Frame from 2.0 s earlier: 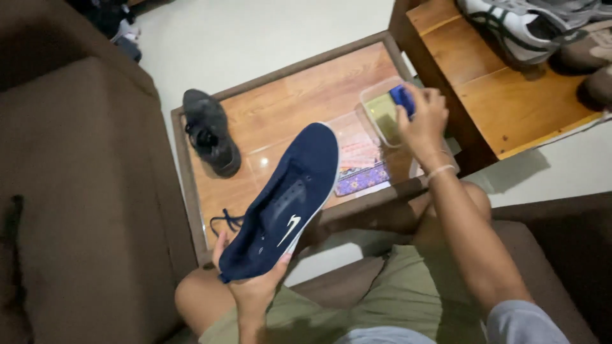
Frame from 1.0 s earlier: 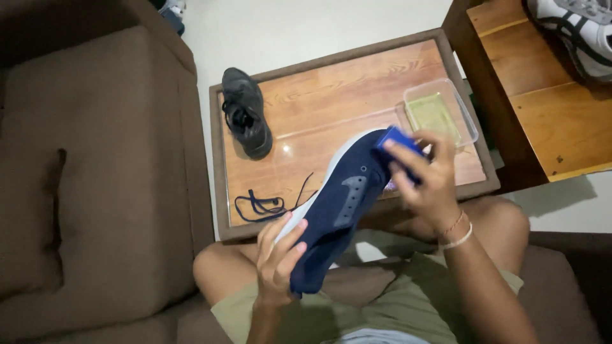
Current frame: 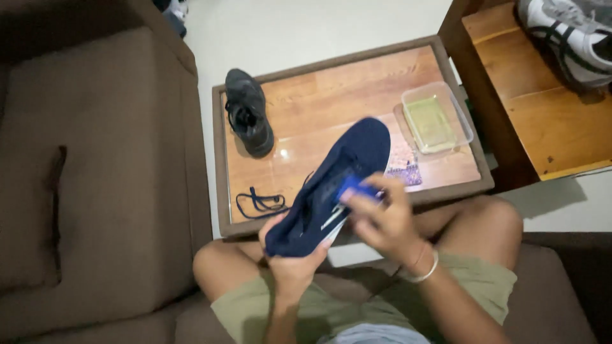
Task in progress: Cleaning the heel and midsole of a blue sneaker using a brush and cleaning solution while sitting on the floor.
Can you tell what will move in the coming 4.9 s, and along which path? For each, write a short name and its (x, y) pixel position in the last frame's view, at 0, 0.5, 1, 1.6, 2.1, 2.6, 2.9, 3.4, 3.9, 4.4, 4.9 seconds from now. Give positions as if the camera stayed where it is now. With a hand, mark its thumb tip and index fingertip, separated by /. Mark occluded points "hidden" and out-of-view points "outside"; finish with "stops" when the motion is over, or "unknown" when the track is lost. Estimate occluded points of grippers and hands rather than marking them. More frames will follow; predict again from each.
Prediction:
navy blue sneaker with white sole: (330, 189) (335, 184) (331, 194) (327, 195) (330, 196) (324, 193) (329, 195) (327, 195) (329, 203) (330, 194) (329, 187)
blue shoe brush: (360, 192) (332, 209) (377, 180) (396, 183) (392, 189) (374, 197) (407, 143) (404, 133) (412, 144) (389, 185) (355, 210)
left hand: (325, 244)/(283, 215) (335, 240)/(283, 211) (335, 247)/(282, 216) (319, 248)/(284, 214) (317, 247)/(284, 211) (309, 240)/(283, 206) (312, 241)/(286, 205) (311, 240)/(284, 204) (309, 246)/(279, 204) (316, 238)/(286, 200) (314, 232)/(284, 200)
right hand: (359, 214)/(345, 194) (328, 224)/(314, 213) (365, 193)/(358, 175) (384, 195)/(390, 173) (383, 207)/(381, 184) (368, 216)/(360, 199) (398, 157)/(397, 134) (399, 144)/(397, 122) (406, 156)/(404, 136) (377, 199)/(376, 179) (350, 225)/(340, 208)

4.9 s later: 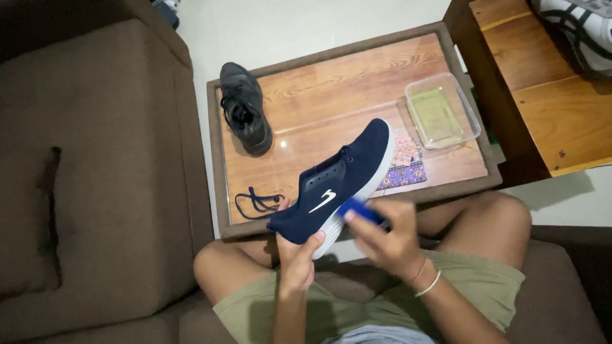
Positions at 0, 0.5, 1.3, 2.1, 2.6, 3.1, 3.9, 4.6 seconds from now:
navy blue sneaker with white sole: (335, 189) (334, 186) (329, 194) (338, 190) (341, 201) (348, 220) (359, 242) (352, 240)
blue shoe brush: (363, 215) (385, 194) (452, 99) (352, 220) (365, 219) (401, 203) (395, 214) (382, 217)
left hand: (321, 237)/(288, 202) (323, 235)/(290, 201) (318, 240)/(286, 205) (336, 249)/(284, 214) (340, 261)/(286, 228) (344, 275)/(299, 258) (342, 285)/(342, 298) (339, 282)/(340, 291)
right hand: (358, 230)/(348, 214) (374, 207)/(374, 187) (446, 112)/(452, 92) (350, 242)/(342, 222) (357, 236)/(354, 220) (392, 216)/(394, 201) (398, 236)/(381, 225) (384, 238)/(369, 225)

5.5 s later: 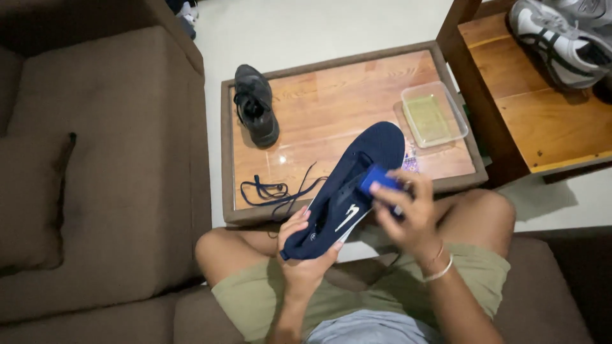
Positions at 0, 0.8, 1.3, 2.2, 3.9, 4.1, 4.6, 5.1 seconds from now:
navy blue sneaker with white sole: (344, 191) (338, 185) (333, 186) (307, 186) (320, 193) (327, 187) (314, 182) (315, 186)
blue shoe brush: (384, 186) (355, 186) (370, 170) (378, 134) hidden (365, 115) (382, 126) (405, 106)
left hand: (338, 244)/(307, 224) (333, 237)/(301, 213) (333, 233)/(301, 209) (309, 229)/(278, 211) (324, 235)/(275, 219) (327, 236)/(294, 216) (314, 229)/(281, 208) (313, 230)/(282, 209)
right hand: (379, 205)/(374, 187) (351, 202)/(347, 185) (364, 180)/(365, 164) (391, 128)/(381, 120) (429, 286)/(418, 318) (435, 235)/(432, 260) (384, 144)/(401, 134) (407, 111)/(418, 98)

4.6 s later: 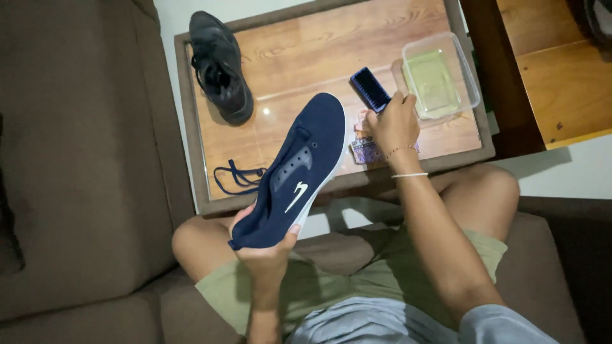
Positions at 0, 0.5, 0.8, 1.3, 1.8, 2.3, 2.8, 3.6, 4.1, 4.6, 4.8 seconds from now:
navy blue sneaker with white sole: (292, 174) (293, 177) (297, 175) (305, 174) (314, 169) (315, 172) (312, 176) (337, 260) (349, 282) (345, 309) (349, 314)
blue shoe brush: (370, 91) (401, 72) (463, 65) (442, 65) (385, 104) (396, 130) (400, 149) (365, 237) (409, 209) (410, 239) (429, 206)
left hand: (294, 230)/(255, 208) (293, 229)/(255, 207) (297, 229)/(260, 204) (297, 233)/(262, 203) (305, 228)/(268, 199) (307, 230)/(268, 202) (307, 239)/(266, 208) (322, 297)/(325, 313) (327, 309)/(333, 336) outside outside
right hand: (373, 114)/(393, 102) (403, 80)/(417, 62) (459, 53)/(480, 34) (438, 59)/(448, 42) (376, 118)/(387, 78) (385, 144)/(388, 113) (390, 165)/(392, 134) (370, 278)/(347, 269) (400, 245)/(390, 233) (393, 280)/(406, 258) (420, 246)/(439, 223)

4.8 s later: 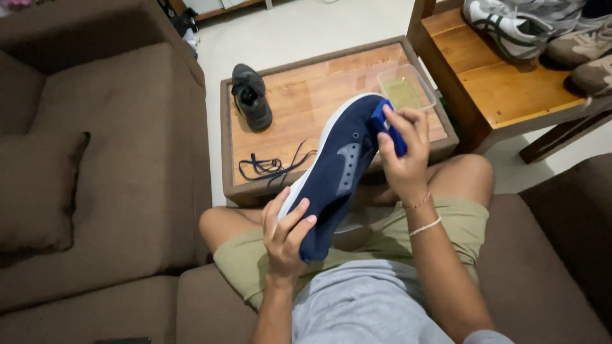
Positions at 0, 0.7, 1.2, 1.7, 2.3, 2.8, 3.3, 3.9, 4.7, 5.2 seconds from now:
navy blue sneaker with white sole: (333, 175) (330, 160) (326, 166) (327, 176) (316, 173) (323, 180) (320, 183) (325, 168) (322, 167) (328, 173)
blue shoe brush: (388, 127) (347, 190) (380, 150) (413, 122) (397, 140) (411, 130) (406, 135) (372, 183) (350, 212) (373, 200)
left hand: (313, 224)/(318, 217) (336, 217)/(286, 194) (333, 217)/(281, 195) (322, 233)/(275, 202) (314, 228)/(268, 199) (312, 238)/(276, 216) (310, 244)/(269, 218) (324, 216)/(279, 196) (314, 212)/(279, 196) (317, 222)/(281, 204)
right hand: (379, 134)/(384, 107) (335, 204)/(331, 182) (370, 157)/(372, 134) (406, 128)/(409, 102) (397, 151)/(396, 126) (400, 145)/(398, 117) (407, 153)/(417, 120) (353, 195)/(358, 173) (335, 221)/(335, 206) (358, 207)/(363, 193)

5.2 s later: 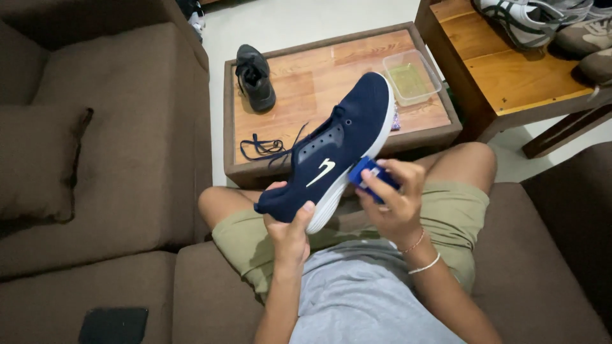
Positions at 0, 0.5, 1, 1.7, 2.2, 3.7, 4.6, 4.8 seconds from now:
navy blue sneaker with white sole: (330, 155) (338, 158) (337, 155) (371, 159) (383, 161) (316, 136) (318, 152) (334, 155)
blue shoe brush: (373, 179) (366, 179) (401, 151) (418, 158) (414, 178) (360, 175) (359, 183) (373, 169)
left hand: (318, 201)/(283, 184) (328, 205)/(292, 186) (313, 199)/(288, 186) (342, 200)/(319, 196) (369, 217)/(348, 216) (315, 174)/(313, 182) (326, 154)/(301, 157) (356, 168)/(322, 154)
right hand: (359, 186)/(363, 172) (353, 189)/(351, 174) (405, 163)/(408, 146) (433, 147)/(418, 136) (426, 152)/(420, 140) (348, 186)/(342, 164) (342, 194)/(354, 180) (353, 180)/(373, 162)

